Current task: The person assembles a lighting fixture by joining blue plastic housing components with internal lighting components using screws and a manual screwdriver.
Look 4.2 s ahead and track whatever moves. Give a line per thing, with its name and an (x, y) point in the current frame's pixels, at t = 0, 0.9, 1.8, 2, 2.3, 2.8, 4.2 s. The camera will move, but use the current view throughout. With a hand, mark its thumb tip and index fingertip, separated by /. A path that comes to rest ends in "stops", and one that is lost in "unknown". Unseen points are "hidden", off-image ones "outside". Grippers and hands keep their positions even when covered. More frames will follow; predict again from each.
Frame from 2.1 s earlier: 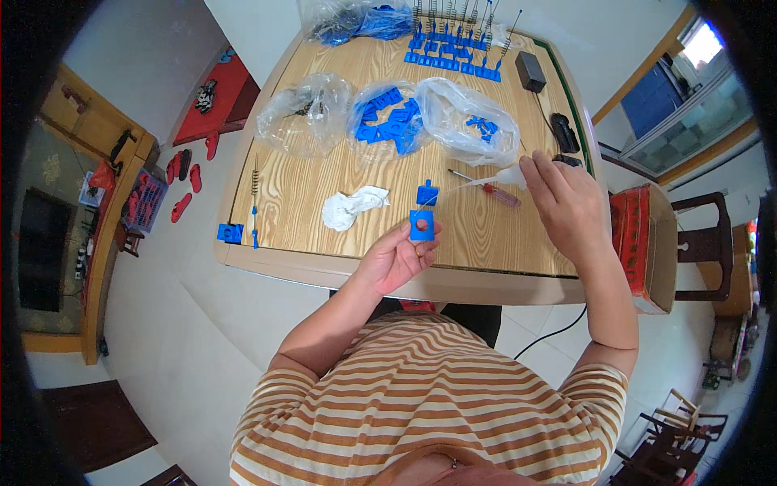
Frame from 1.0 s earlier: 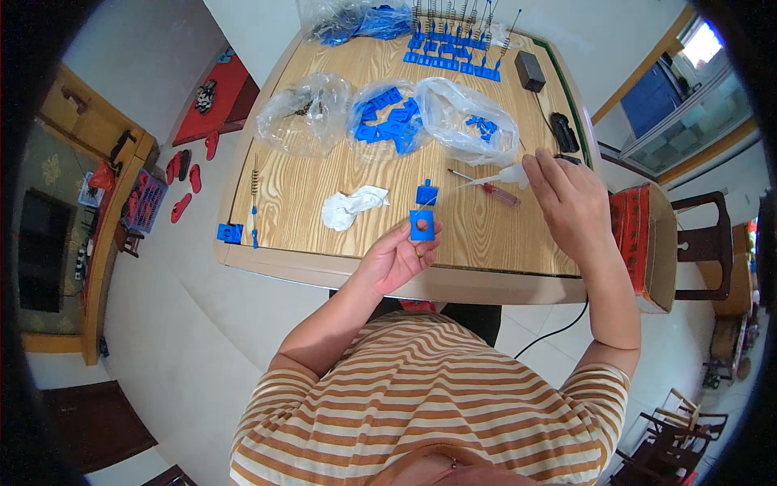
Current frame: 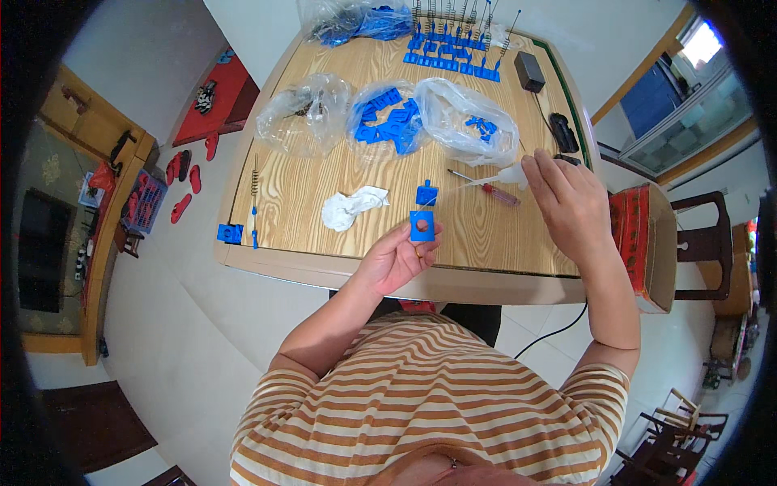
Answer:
right hand: (540, 188)/(533, 161) (542, 187)/(534, 161) (541, 188)/(534, 160) (540, 189)/(534, 161) (541, 190)/(533, 161) (545, 188)/(537, 160) (557, 192)/(548, 163)

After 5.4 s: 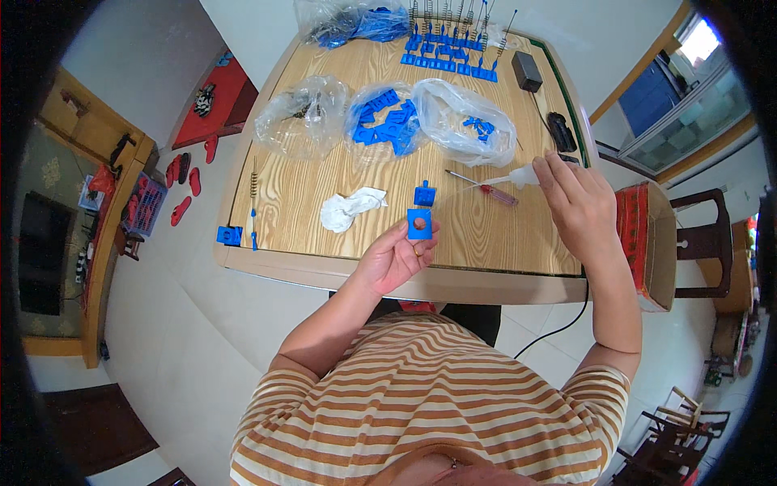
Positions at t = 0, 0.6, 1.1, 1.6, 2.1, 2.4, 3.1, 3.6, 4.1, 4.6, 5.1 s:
white glue bottle with long nozzle: (528, 175) (532, 176) (534, 183) (531, 185) (529, 186) (529, 186) (530, 184) (530, 183) (516, 183) stops
right hand: (555, 191)/(544, 162) (558, 192)/(551, 162) (561, 198)/(552, 168) (555, 198)/(545, 171) (555, 198)/(545, 171) (552, 199)/(544, 171) (558, 198)/(545, 171) (556, 195)/(545, 170) (540, 195)/(533, 167) stops

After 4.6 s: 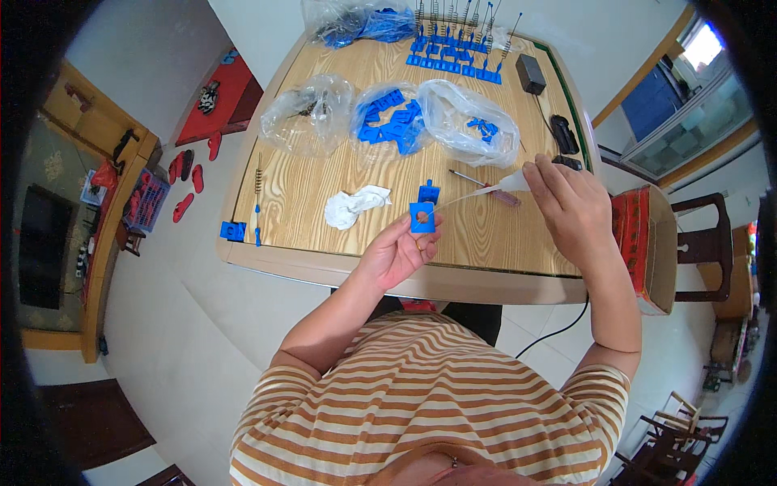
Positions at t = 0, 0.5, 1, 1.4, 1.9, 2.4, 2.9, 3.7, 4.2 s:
white glue bottle with long nozzle: (518, 181) (521, 179) (533, 184) (548, 190) (541, 198) stops
blue plastic plate with round hole: (422, 217) (422, 218) (424, 218) (428, 220) (432, 223) (432, 227) (434, 227) (432, 235) (436, 237)
left hand: (402, 216)/(426, 210) (403, 215)/(428, 211) (407, 215)/(430, 212) (412, 218)/(430, 216) (415, 219)/(435, 216) (416, 222)/(436, 219) (418, 222)/(438, 217) (412, 227)/(441, 227) (416, 229)/(442, 228)
right hand: (541, 195)/(536, 170) (544, 194)/(537, 167) (539, 199)/(541, 178) (540, 193)/(546, 188) (537, 203)/(547, 201) (536, 205)/(546, 200) (538, 209)/(552, 200) (425, 260)/(442, 216) (425, 259)/(441, 220)

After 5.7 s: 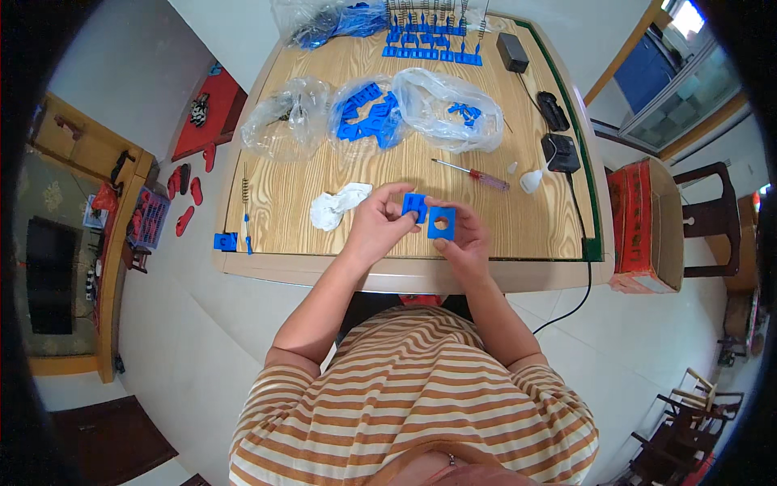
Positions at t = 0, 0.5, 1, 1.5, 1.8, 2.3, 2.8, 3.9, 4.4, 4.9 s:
blue plastic plate with round hole: (442, 224) (441, 223) (436, 227) (433, 228) (433, 224) (427, 223) (424, 223) (407, 225) (400, 223) (396, 223)
blue ribbed plastic housing with stem: (414, 208) (412, 207) (410, 212) (403, 215) (405, 221) (403, 222) (401, 224) (396, 227) (390, 224) (389, 225)
left hand: (413, 213)/(410, 194) (417, 230)/(413, 186) (411, 236)/(407, 205) (410, 238)/(398, 189) (412, 245)/(405, 199) (413, 246)/(404, 198) (414, 246)/(409, 202) (408, 249)/(405, 208) (406, 245)/(398, 206) (408, 240)/(401, 206)
right hand: (433, 241)/(444, 202) (434, 242)/(442, 205) (430, 246)/(438, 206) (428, 249)/(436, 206) (427, 245)/(435, 203) (426, 245)/(427, 203) (428, 244)/(425, 204) (416, 243)/(403, 208) (412, 240)/(402, 214) (413, 238)/(396, 209)

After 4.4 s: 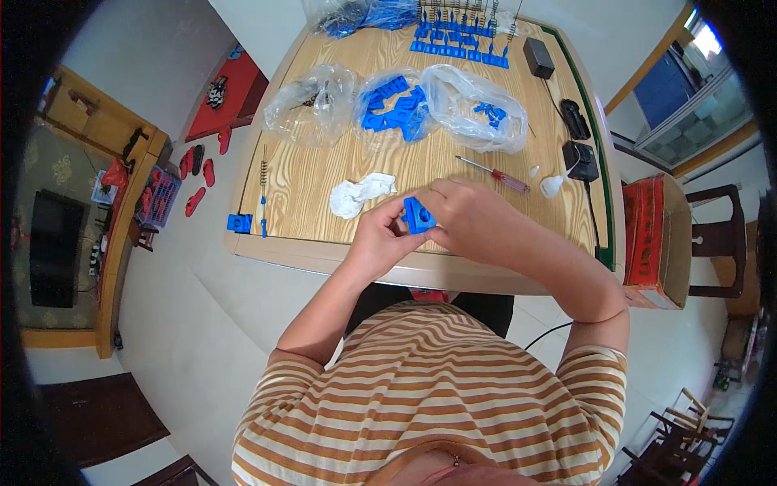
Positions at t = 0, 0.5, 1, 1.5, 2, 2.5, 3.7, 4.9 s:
left hand: (427, 238)/(423, 199) (430, 233)/(425, 199) (431, 229)/(428, 199) (432, 228)/(429, 197) (431, 227)/(428, 195) (432, 227)/(429, 194) (430, 221)/(427, 191) (393, 196)/(421, 191)
right hand: (436, 233)/(428, 206) (436, 231)/(422, 201) (440, 225)/(430, 206) (438, 220)/(435, 210) (442, 221)/(431, 207) (443, 221)/(430, 202) (442, 223)/(431, 200) (432, 227)/(421, 191)

